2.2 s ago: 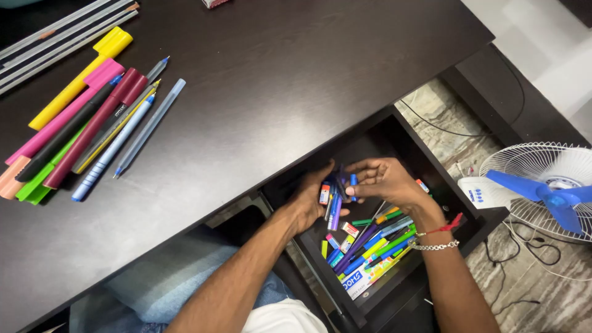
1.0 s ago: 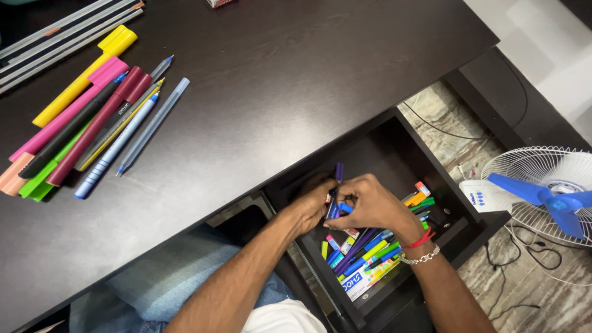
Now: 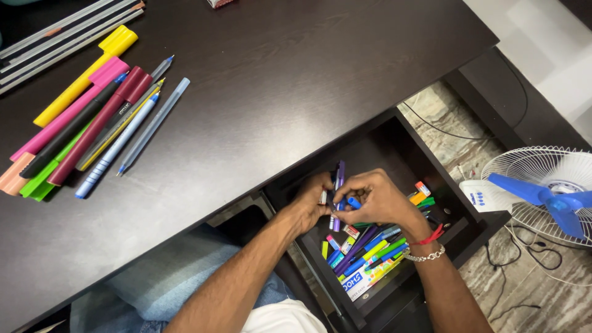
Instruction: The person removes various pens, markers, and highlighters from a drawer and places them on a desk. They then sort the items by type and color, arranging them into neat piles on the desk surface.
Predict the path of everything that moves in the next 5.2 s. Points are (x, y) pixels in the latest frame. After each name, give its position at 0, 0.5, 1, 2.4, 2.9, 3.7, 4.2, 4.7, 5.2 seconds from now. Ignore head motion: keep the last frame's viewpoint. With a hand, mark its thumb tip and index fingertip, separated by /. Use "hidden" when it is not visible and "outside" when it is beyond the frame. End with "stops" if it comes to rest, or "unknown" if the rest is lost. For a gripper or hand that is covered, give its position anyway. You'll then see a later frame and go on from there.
blue pen cap: (353, 203) (353, 194) (343, 188) (332, 195) (324, 197) (322, 198) (321, 198) hidden hidden
small white and red eraser: (423, 189) (423, 189) (423, 189) hidden (406, 170) (345, 180) (330, 189) stops
orange marker: (415, 200) (415, 200) (415, 200) (415, 200) (415, 200) (415, 200) (415, 200) (391, 209) (384, 201)
left hand: (330, 181)/(338, 185) (329, 174)/(344, 184) (321, 156)/(343, 177) (347, 170)/(349, 180) (338, 161)/(351, 181) (324, 158)/(349, 186) (330, 161)/(349, 184) (341, 170)/(346, 181) (342, 168)/(348, 181)
right hand: (338, 215)/(337, 202) (335, 209)/(337, 192) (344, 209)/(333, 172) (410, 189)/(418, 181) (416, 179)/(411, 165) (350, 182)/(354, 174) (350, 179)/(354, 174) (400, 182)/(411, 180) (389, 183)/(392, 170)

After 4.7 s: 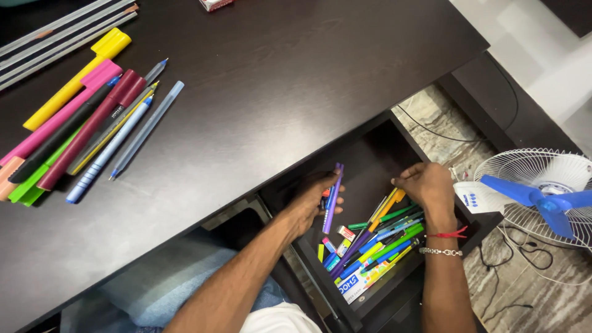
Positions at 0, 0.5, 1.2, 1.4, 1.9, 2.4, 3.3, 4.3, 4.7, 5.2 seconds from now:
orange marker: (386, 210) (379, 202) (382, 193) (359, 204) (332, 213) (345, 205) (336, 201) (325, 210) (322, 209) (330, 198)
short yellow pencil: (378, 209) (378, 209) (378, 209) (378, 209) (378, 209) (378, 209) (370, 202) (331, 207) (319, 208) (319, 217)
left hand: (337, 171)/(342, 182) (337, 169)/(343, 182) (336, 174)/(346, 186) (335, 169)/(348, 187) (329, 163)/(348, 191) (352, 196)/(348, 192) (351, 189)/(347, 193) (320, 157)/(337, 182) (335, 173)/(343, 182) (345, 187)/(344, 190)
right hand: (395, 183)/(406, 180) (384, 183)/(387, 171) (387, 160)/(385, 151) (361, 169)/(361, 160) (339, 173)/(345, 167) (361, 155)/(363, 154) (373, 180)/(383, 171) (336, 174)/(343, 172) (346, 167)/(352, 167) (364, 191)/(379, 190)

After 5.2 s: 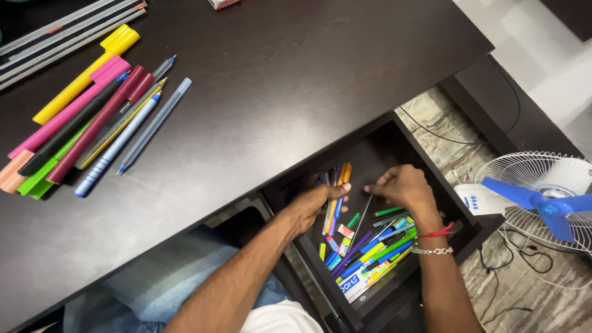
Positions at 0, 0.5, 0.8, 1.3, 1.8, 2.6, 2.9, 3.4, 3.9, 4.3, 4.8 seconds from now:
bunch of purple marker, pens and eraser: (334, 201) (335, 201) (335, 199) (336, 201) (335, 208) (365, 199) (394, 178) (250, 60) (99, 64) (110, 69) (91, 80)
blue pen cap: hidden hidden hidden (322, 197) hidden hidden hidden hidden hidden hidden (137, 174)
small white and red eraser: (328, 185) (329, 183) (330, 185) (333, 187) hidden hidden hidden hidden hidden (162, 101) (162, 93)
orange marker: (337, 197) (338, 194) (337, 192) (339, 197) (333, 206) (374, 197) (424, 161) (280, 44) (130, 63) (140, 70) (139, 70)
short yellow pencil: (328, 214) (327, 212) (328, 208) (334, 201) hidden hidden hidden hidden hidden hidden hidden
silver and black striped pencil: (362, 220) (366, 197) (386, 181) (359, 192) (336, 190) (381, 177) (424, 159) (266, 58) (67, 97) (39, 129) (70, 131)
left hand: (349, 187)/(347, 190) (354, 199)/(353, 189) (352, 189)/(349, 188) (343, 159)/(355, 183) (347, 171)/(352, 184) (398, 198)/(392, 188) (427, 190)/(424, 163) (255, 93)/(229, 36) (47, 118)/(26, 59) (76, 124)/(43, 55) (78, 144)/(21, 49)
right hand: (368, 192)/(383, 190) (374, 166)/(378, 163) (399, 147)/(400, 141) (363, 159)/(366, 154) (353, 164)/(360, 162) (415, 170)/(387, 156) (432, 184)/(431, 126) (263, 89)/(261, 25) (132, 137)/(168, 49) (93, 178)/(108, 63) (91, 143)/(118, 67)

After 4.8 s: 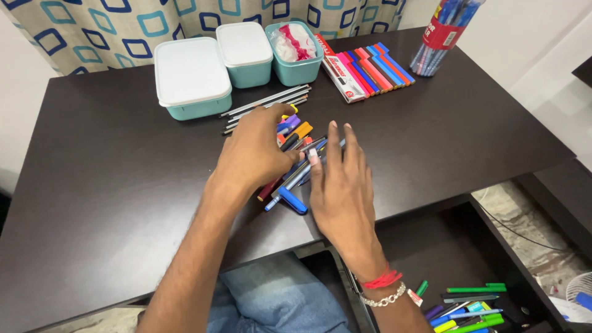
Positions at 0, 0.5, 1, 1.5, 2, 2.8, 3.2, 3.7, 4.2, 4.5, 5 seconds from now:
bunch of purple marker, pens and eraser: (282, 130) (269, 139) stops
light green marker: (476, 325) (476, 325) (476, 325) (476, 325) (476, 325) (483, 312) (468, 290) (447, 274) (417, 246) stops
dark green marker: (476, 289) (476, 289) (476, 289) (476, 289) (476, 289) (476, 289) (476, 289) (476, 289) (476, 289) (462, 276) (464, 245)
left hand: (299, 158)/(288, 111) (277, 153)/(263, 124) (287, 147)/(271, 115) (346, 151)/(342, 141) (471, 225)/(472, 211) (438, 263)/(432, 252) (439, 265)/(434, 253) (449, 261)/(450, 263) (426, 232)/(432, 237) (425, 223)/(432, 236) (422, 214)/(429, 234)
right hand: (312, 157)/(335, 122) (263, 206)/(290, 133) (267, 198)/(299, 117) (393, 197)/(404, 190) (483, 245)/(490, 240) (504, 327)/(492, 295) (484, 294)/(474, 282) (460, 273)/(448, 249) (480, 260)/(475, 240) (474, 275)/(461, 256) (481, 247)/(481, 235)

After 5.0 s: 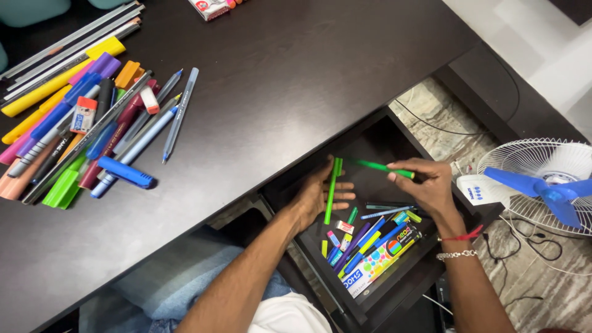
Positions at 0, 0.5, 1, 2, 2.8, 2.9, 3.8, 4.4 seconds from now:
dark green marker: (384, 168) (356, 195) (329, 196) (338, 192) stops
black pen: (387, 204) hidden hidden (389, 169) (343, 193) (333, 191) (328, 191) (329, 194)
light blue ballpoint pen: (386, 212) (386, 212) (386, 212) (386, 212) (386, 212) (386, 212) (372, 200) (361, 176)
left hand: (328, 156)/(343, 172) (346, 173)/(348, 175) (337, 168)/(343, 175) (333, 167)/(343, 172) (346, 180)/(355, 191) (344, 182)/(353, 189) (334, 163)/(347, 174) (322, 157)/(348, 177)
right hand: (392, 177)/(391, 165) (384, 225)/(358, 178) (389, 209)/(376, 189) (391, 172)/(395, 166) (372, 224)/(354, 196) (373, 215)/(357, 191) (389, 209)/(380, 195) (371, 195)/(363, 176)

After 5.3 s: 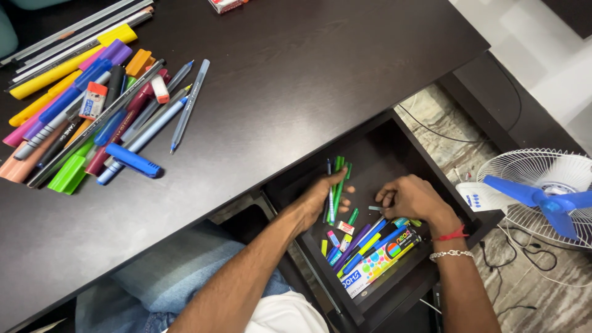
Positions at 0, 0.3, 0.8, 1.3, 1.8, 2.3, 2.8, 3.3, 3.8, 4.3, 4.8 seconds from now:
light blue ballpoint pen: (330, 191) (330, 194) (331, 195) (333, 196) (327, 193) (325, 195) (323, 198) (326, 195) (321, 200) stops
gray-green ballpoint pen: (377, 208) (389, 176) (375, 175) (351, 191) (328, 199) (327, 200) (330, 202) (332, 201) (325, 198) stops
neon yellow marker: (366, 247) (366, 247) (366, 247) (366, 247) (366, 247) (358, 254) (385, 205) (367, 175) (343, 186) (336, 189) (339, 192)
green pen cap: (353, 216) (353, 216) (353, 216) (353, 216) (353, 216) (353, 216) (353, 216) (353, 216) (353, 216) (353, 216) (363, 185)
left hand: (342, 169)/(348, 178) (336, 160)/(350, 176) (331, 157)/(349, 175) (350, 182)/(358, 191) (339, 187)/(343, 194) (345, 178)/(348, 187) (338, 162)/(354, 180) (330, 156)/(353, 175) (352, 180)/(353, 192) (347, 171)/(352, 188) (328, 154)/(347, 175)
right hand: (389, 216)/(380, 200) (388, 185)/(386, 173) (385, 193)/(377, 176) (380, 209)/(363, 181) (383, 236)/(371, 221) (383, 238)/(373, 230) (419, 180)/(423, 174) (387, 208)/(384, 194) (381, 205)/(374, 192) (364, 219)/(354, 206) (375, 188)/(373, 180)

